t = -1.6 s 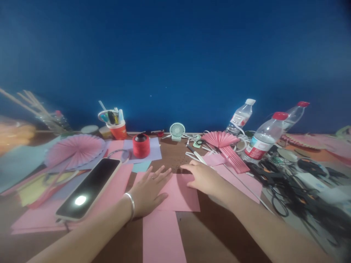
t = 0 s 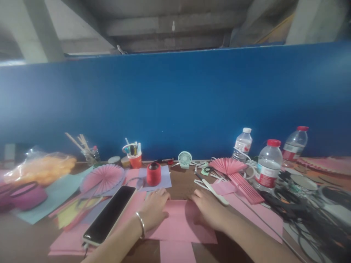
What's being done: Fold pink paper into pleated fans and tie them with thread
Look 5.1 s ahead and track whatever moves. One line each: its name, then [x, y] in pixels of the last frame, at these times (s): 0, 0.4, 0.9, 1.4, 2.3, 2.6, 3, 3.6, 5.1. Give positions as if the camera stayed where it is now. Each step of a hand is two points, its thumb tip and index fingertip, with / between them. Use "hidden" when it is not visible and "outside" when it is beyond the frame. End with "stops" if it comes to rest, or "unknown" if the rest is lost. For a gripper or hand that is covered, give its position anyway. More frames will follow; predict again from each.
folded pink paper: [179, 221] [177, 212] [174, 213] [174, 215] [178, 215] [178, 215] [178, 215] [168, 218] [174, 218]
left hand: [165, 211]/[168, 205] [160, 206]/[166, 210] [162, 219]/[166, 224] [161, 217]/[171, 215] [160, 218]/[170, 215] [160, 219]/[170, 216] [159, 217]/[170, 216] [155, 216]/[168, 217] [151, 223]/[158, 218]
right hand: [196, 220]/[190, 202] [193, 204]/[193, 210] [188, 217]/[182, 214] [189, 216]/[182, 212] [193, 217]/[186, 215] [194, 218]/[186, 214] [194, 215]/[186, 215] [187, 220]/[171, 210] [192, 217]/[187, 215]

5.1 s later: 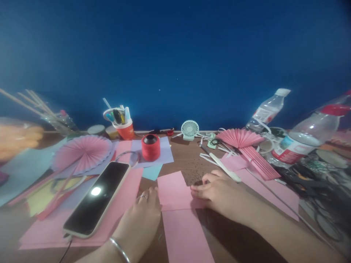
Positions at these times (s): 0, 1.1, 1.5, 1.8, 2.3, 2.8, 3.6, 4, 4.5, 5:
folded pink paper: [177, 199] [182, 198] [180, 197] [178, 196] [175, 186] [178, 183] stops
left hand: [150, 206]/[157, 197] [161, 200]/[163, 196] [161, 200]/[172, 189] [159, 195]/[167, 193] [151, 187]/[162, 187] [158, 183]/[166, 181] [171, 190]/[168, 188] [160, 189]/[166, 192] [162, 192]/[166, 196] [163, 191]/[170, 190]
right hand: [200, 198]/[193, 196] [215, 189]/[203, 178] [201, 189]/[196, 189] [196, 186]/[193, 189] [195, 178]/[190, 178] [197, 178]/[190, 176] [195, 183]/[189, 182] [195, 185]/[192, 190] [195, 186]/[192, 192] [196, 185]/[189, 187]

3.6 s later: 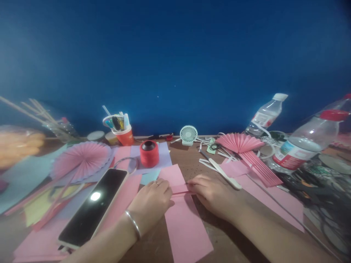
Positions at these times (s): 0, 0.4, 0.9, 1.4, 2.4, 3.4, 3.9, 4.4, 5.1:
left hand: [169, 198]/[167, 196] [159, 197]/[165, 200] [161, 201]/[165, 204] [161, 199]/[169, 198] [161, 198]/[173, 194] [159, 197]/[174, 194] [159, 197]/[174, 193] [160, 197]/[173, 192] [178, 213]/[185, 196]
right hand: [195, 191]/[188, 190] [194, 194]/[191, 198] [194, 194]/[191, 200] [195, 194]/[188, 195] [206, 189]/[206, 190] [210, 195]/[207, 192] [200, 192]/[199, 193] [190, 192]/[190, 195] [189, 193]/[189, 195]

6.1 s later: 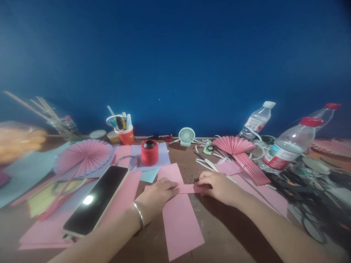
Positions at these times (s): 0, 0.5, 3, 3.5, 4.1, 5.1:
folded pink paper: [182, 189] [182, 189] [176, 197] [179, 196] [178, 202] [175, 181]
left hand: [168, 193]/[180, 191] [169, 192]/[180, 192] [160, 199]/[164, 205] [168, 199]/[169, 195] [172, 197]/[172, 196] [157, 178]/[155, 186]
right hand: [201, 193]/[197, 188] [200, 194]/[199, 196] [181, 199]/[180, 202] [184, 197]/[177, 192] [179, 201]/[183, 204] [199, 178]/[199, 184]

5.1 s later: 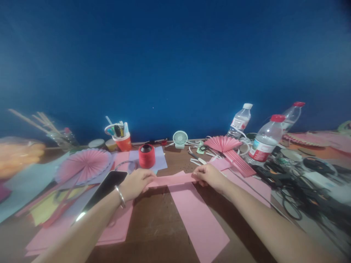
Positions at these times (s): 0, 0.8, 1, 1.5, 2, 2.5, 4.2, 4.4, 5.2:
folded pink paper: [171, 180] [169, 201] [172, 197] [174, 197] [175, 204] [174, 195] [176, 206] [184, 188] [180, 173]
left hand: [155, 178]/[153, 186] [171, 200]/[171, 200] [175, 204]/[180, 196] [174, 190]/[177, 207] [178, 201]/[184, 211] [178, 190]/[176, 207] [182, 206]/[177, 223] [173, 199]/[167, 220] [158, 173]/[154, 186]
right hand: [192, 175]/[194, 181] [188, 177]/[185, 172] [188, 181]/[183, 176] [189, 186]/[182, 176] [183, 185]/[185, 195] [188, 178]/[185, 194] [195, 173]/[196, 186] [206, 164]/[209, 175] [204, 162]/[202, 170]

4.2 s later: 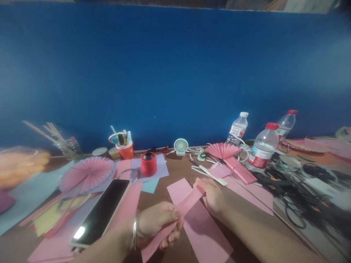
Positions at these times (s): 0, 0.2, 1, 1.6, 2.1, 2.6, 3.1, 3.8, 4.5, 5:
folded pink paper: [178, 213] [186, 194] [181, 180] [175, 200] [174, 204] [175, 203] [178, 206] [179, 209] [180, 206] [179, 200]
left hand: [185, 212]/[180, 230] [176, 206]/[170, 227] [161, 180]/[157, 193] [165, 193]/[162, 199] [164, 199]/[166, 207] [166, 200]/[168, 206] [163, 214]/[167, 217] [166, 216]/[168, 220] [164, 215]/[171, 217] [162, 206]/[170, 206]
right hand: [196, 180]/[198, 193] [207, 171]/[210, 182] [205, 168]/[203, 176] [185, 195]/[181, 199] [187, 198]/[184, 201] [188, 197]/[188, 203] [187, 205]/[187, 210] [190, 206]/[188, 213] [187, 208]/[185, 212] [189, 199]/[185, 203]

